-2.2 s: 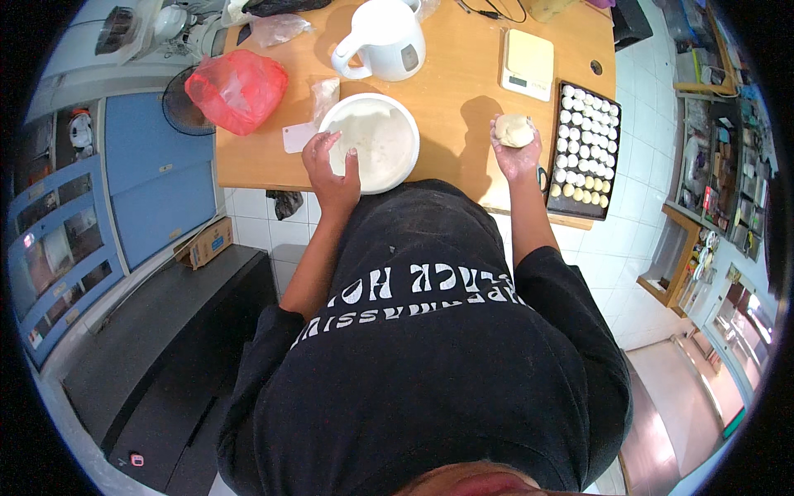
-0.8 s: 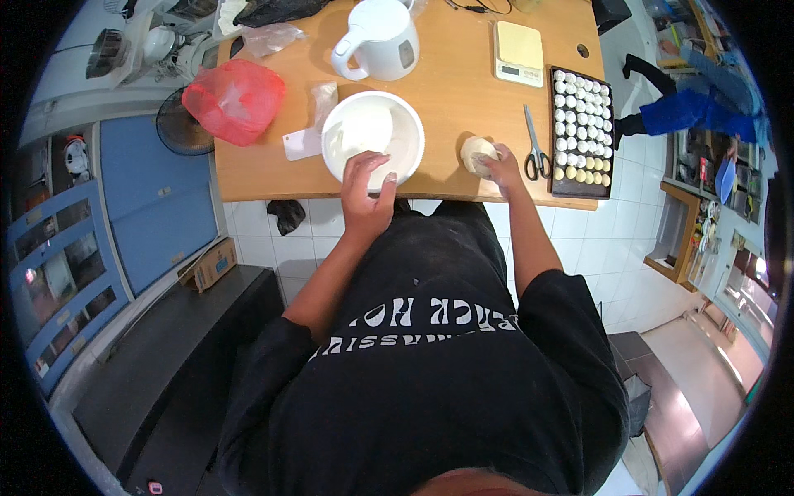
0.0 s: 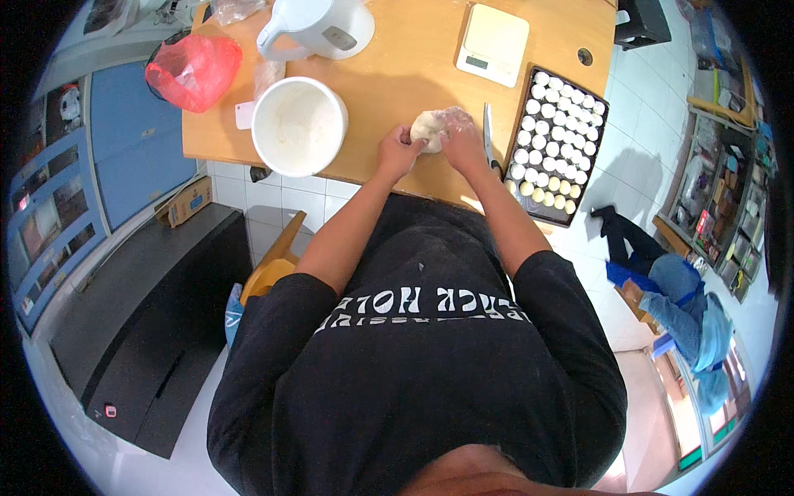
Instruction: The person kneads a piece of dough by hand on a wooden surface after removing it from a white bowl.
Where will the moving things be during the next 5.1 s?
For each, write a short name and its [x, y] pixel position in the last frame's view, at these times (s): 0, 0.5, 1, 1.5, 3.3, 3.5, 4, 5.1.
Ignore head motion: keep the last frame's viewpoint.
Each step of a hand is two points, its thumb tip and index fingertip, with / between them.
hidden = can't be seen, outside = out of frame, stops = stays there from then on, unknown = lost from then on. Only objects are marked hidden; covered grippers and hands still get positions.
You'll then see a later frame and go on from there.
pale dough lump: [428, 130] [427, 153] [417, 160] [420, 128] [415, 184] [417, 188] [422, 145] [416, 132]
left hand: [423, 143]/[416, 129] [410, 150]/[404, 135] [413, 167]/[403, 138] [411, 116]/[402, 89] [414, 177]/[416, 151] [415, 182]/[417, 163] [411, 135]/[411, 129] [403, 86]/[390, 62]
right hand: [442, 137]/[440, 115] [434, 184]/[427, 168] [430, 145]/[438, 124] [431, 96]/[446, 75] [418, 185]/[422, 163] [415, 189]/[422, 174] [427, 141]/[431, 131] [427, 85]/[447, 63]

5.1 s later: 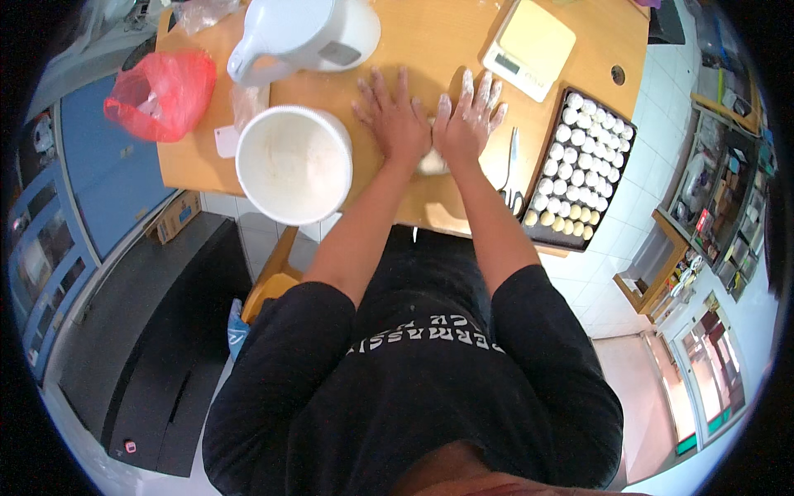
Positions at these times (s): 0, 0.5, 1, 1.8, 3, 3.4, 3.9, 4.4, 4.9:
pale dough lump: [432, 156] [429, 132] [426, 179] [422, 165] [432, 174] [425, 173] [428, 152] [431, 136] [431, 143]
left hand: [416, 100]/[400, 70] [422, 144]/[420, 118] [404, 191]/[402, 172] [404, 136]/[391, 108] [422, 195]/[420, 164] [412, 158]/[396, 126] [412, 134]/[402, 102] [410, 105]/[396, 75] [419, 115]/[413, 84]
right hand: [444, 99]/[469, 73] [448, 140]/[454, 113] [443, 194]/[445, 179] unknown

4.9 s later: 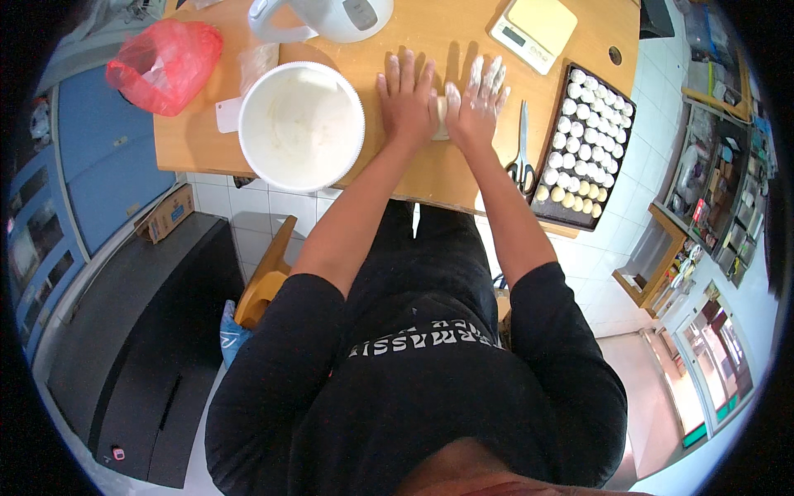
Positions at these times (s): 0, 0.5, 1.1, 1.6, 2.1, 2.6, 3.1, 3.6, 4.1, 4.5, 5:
pale dough lump: [440, 119] [428, 160] [415, 154] [424, 144] [442, 147] [441, 173] [444, 171] [449, 159] [449, 157] [459, 160] [455, 151]
left hand: [428, 92]/[423, 61] [412, 151]/[403, 120] [402, 128]/[406, 103] [406, 118]/[407, 94] [424, 154]/[432, 129] [419, 203]/[432, 179] [433, 154]/[424, 122] [437, 137]/[429, 105] [438, 132]/[430, 100] [440, 137]/[436, 109] [443, 123]/[444, 111]
right hand: [450, 89]/[473, 61] [455, 146]/[480, 119] [425, 126]/[450, 97] [431, 97]/[450, 72] [452, 161]/[451, 136] [459, 207]/[451, 188] [460, 156]/[478, 133] [462, 140]/[483, 114] [465, 132]/[483, 107] [509, 151]/[514, 133] [461, 167]/[479, 145]

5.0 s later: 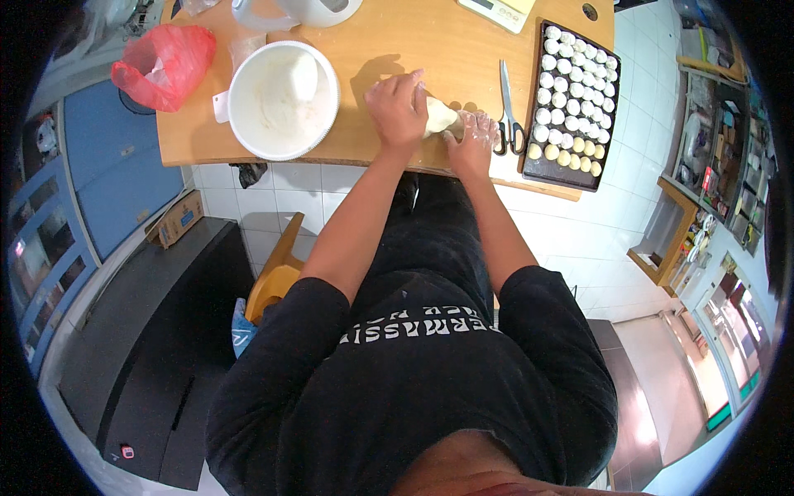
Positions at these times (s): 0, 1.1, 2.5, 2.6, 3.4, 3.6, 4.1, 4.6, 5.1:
pale dough lump: [439, 117] [418, 104] [459, 79] [458, 77] [468, 86] [470, 85] [499, 90] [476, 97] [499, 102]
left hand: [420, 88]/[420, 76] [294, 54]/[313, 43] [364, 59]/[442, 30] [370, 50]/[450, 43] [448, 89]/[458, 61] [472, 101]/[456, 63] [481, 116]/[440, 61] [462, 85]/[448, 51] [516, 116]/[493, 55]
right hand: [449, 134]/[465, 110] [405, 127]/[452, 75] [457, 88]/[463, 27] [467, 95]/[468, 39] [544, 86]/[528, 34] [511, 95]/[508, 61] [521, 102]/[518, 74] [501, 132]/[493, 114] [537, 74]/[487, 69]

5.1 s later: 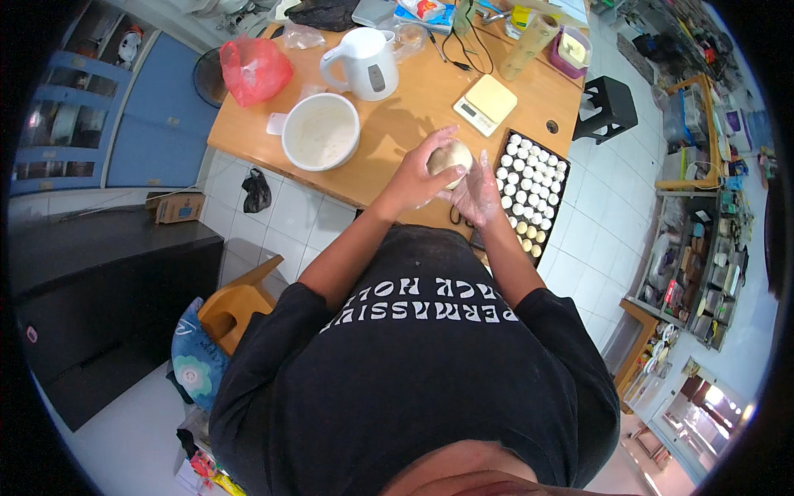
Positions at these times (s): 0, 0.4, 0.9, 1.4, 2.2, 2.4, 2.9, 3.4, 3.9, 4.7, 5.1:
pale dough lump: [450, 162] [423, 174] [404, 158] [419, 159] [428, 159] [431, 165] [434, 163] [433, 161] [428, 167] [417, 178] [413, 186]
left hand: [455, 165]/[448, 128] [388, 142]/[393, 142] [381, 127]/[387, 122] [404, 132]/[408, 135] [396, 152]/[397, 141] [416, 164]/[422, 150] [442, 174]/[453, 158] [444, 173]/[458, 151] [403, 169]/[399, 147] stops
right hand: [481, 151]/[452, 146] [422, 173]/[428, 151] [394, 151]/[403, 136] [409, 143]/[422, 138] [421, 177]/[416, 159] [437, 175]/[440, 154] [459, 203]/[475, 193] [465, 212]/[480, 201] [428, 162]/[438, 149] [420, 157]/[434, 137] [409, 173]/[426, 150]

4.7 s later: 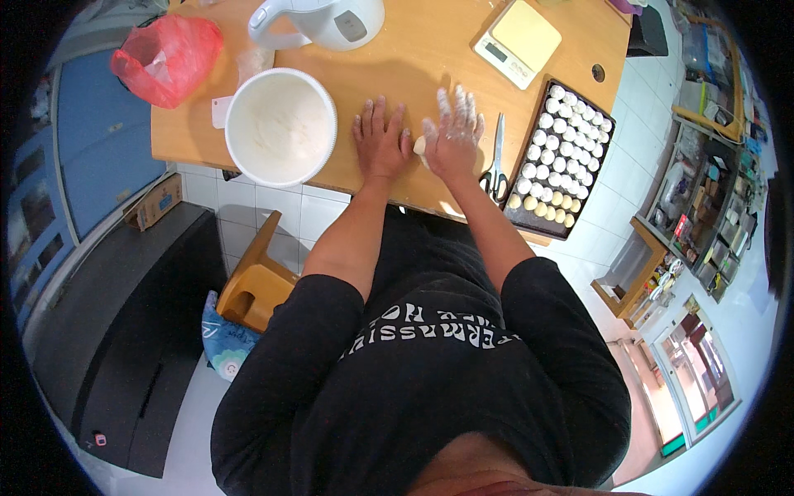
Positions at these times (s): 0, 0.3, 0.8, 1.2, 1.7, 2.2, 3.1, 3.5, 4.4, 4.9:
pale dough lump: [429, 148] [423, 153] [422, 147] [425, 143] [442, 135] [441, 134] [430, 129] [439, 123] [433, 145] [425, 156]
left hand: [406, 132]/[401, 105] [402, 134]/[398, 107] [399, 136]/[398, 109] [396, 133]/[397, 107] [390, 131]/[392, 107] [382, 142]/[384, 120] stops
right hand: [432, 124]/[449, 96] [418, 141]/[437, 109] [418, 115]/[437, 88] [439, 142]/[448, 110] [452, 153]/[453, 135] [415, 148]/[430, 124] [406, 92]/[435, 59] [433, 76]/[448, 54] [427, 111]/[445, 84] [421, 133]/[435, 106]

